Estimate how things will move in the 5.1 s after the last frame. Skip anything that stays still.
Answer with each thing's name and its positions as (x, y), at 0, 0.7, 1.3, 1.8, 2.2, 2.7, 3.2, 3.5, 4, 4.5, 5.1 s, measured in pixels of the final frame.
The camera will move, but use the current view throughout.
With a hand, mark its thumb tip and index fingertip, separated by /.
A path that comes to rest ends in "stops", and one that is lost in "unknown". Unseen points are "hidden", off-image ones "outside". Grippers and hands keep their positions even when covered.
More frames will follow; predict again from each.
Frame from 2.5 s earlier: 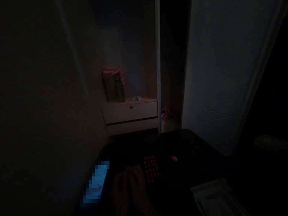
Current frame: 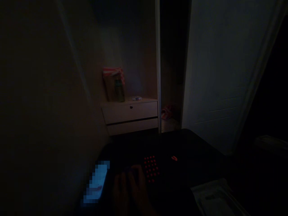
left hand: (124, 176)/(123, 175) (123, 176)/(124, 177) (123, 176)/(123, 174) (125, 177)/(125, 173) (125, 177)/(124, 175) (124, 177)/(124, 175) (124, 177)/(123, 175) (125, 175)/(126, 174) (122, 178)/(121, 176) stops
right hand: (131, 172)/(131, 170) (128, 177)/(128, 176) (131, 173)/(130, 171) (131, 173)/(130, 172) (131, 173)/(130, 172) (130, 174)/(129, 173) (130, 173)/(127, 173) (130, 175)/(126, 173) (126, 177)/(125, 172) (130, 175)/(128, 169) (127, 178)/(126, 172)

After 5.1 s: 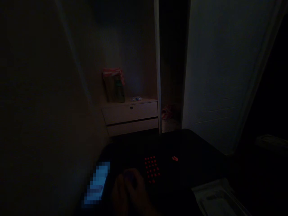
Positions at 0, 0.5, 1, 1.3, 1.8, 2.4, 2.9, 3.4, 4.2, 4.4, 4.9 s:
left hand: (122, 180)/(121, 176) (121, 181)/(122, 179) (121, 179)/(122, 178) (122, 181)/(122, 178) (124, 178)/(124, 175) (126, 176)/(123, 175) (123, 177)/(123, 175) (124, 178)/(121, 176) (124, 177)/(127, 177) (122, 178)/(124, 177) (125, 179)/(124, 176)
right hand: (127, 179)/(126, 172) (130, 177)/(128, 172) (127, 180)/(127, 172) (130, 176)/(130, 169) (129, 176)/(129, 168) (131, 174)/(129, 169) (130, 175)/(127, 171) (131, 174)/(128, 170) (132, 173)/(129, 170) (130, 174)/(129, 169) (133, 172)/(132, 169)

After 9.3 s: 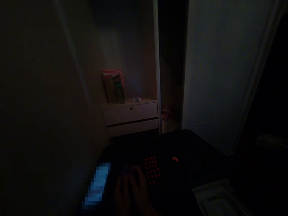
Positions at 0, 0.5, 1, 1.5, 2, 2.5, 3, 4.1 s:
left hand: (125, 177)/(125, 174) (126, 177)/(126, 175) (124, 179)/(124, 174) (127, 177)/(127, 174) (127, 176)/(127, 173) (129, 176)/(129, 173) (131, 177)/(132, 173) (132, 178)/(132, 174)

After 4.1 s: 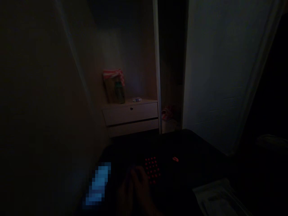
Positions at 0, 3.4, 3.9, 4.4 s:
small dark purple object: (132, 172) (135, 173) (135, 173) (139, 171)
right hand: (133, 170)/(132, 171) (137, 168)/(136, 167) (137, 168)/(136, 167) (141, 165)/(141, 164)

